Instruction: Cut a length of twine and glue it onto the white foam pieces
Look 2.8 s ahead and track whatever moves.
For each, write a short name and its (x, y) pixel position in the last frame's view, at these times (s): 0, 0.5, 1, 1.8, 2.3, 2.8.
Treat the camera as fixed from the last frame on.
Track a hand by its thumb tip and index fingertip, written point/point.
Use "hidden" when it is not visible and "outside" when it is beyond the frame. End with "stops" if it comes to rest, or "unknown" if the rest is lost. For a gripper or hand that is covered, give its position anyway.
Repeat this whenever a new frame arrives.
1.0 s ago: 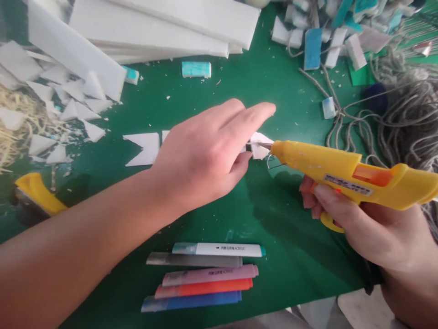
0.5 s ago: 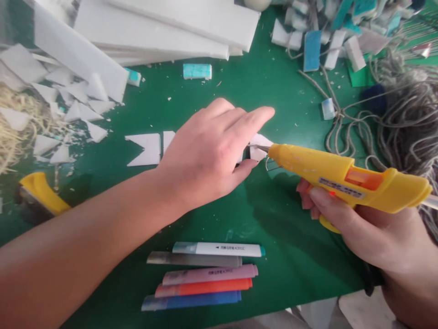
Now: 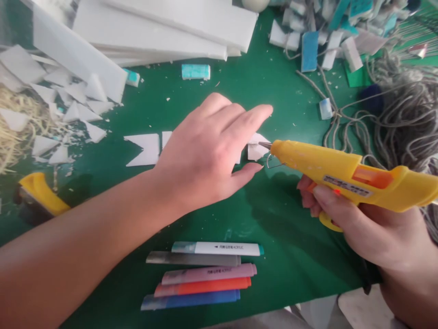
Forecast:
length of grey twine: hidden hidden (252, 132) (218, 118) (205, 118) (182, 117)
pointed white foam piece: (257, 146) (257, 146) (257, 146) (248, 133) (232, 131) (202, 127)
left hand: (259, 156)/(269, 115) (232, 135)/(255, 106) (241, 151)/(278, 107) (185, 109)/(192, 93) unknown
right hand: (303, 187)/(314, 208) (303, 186)/(313, 212) (305, 185)/(321, 216) (314, 190)/(324, 217) (318, 195)/(330, 223) (320, 196)/(324, 217)

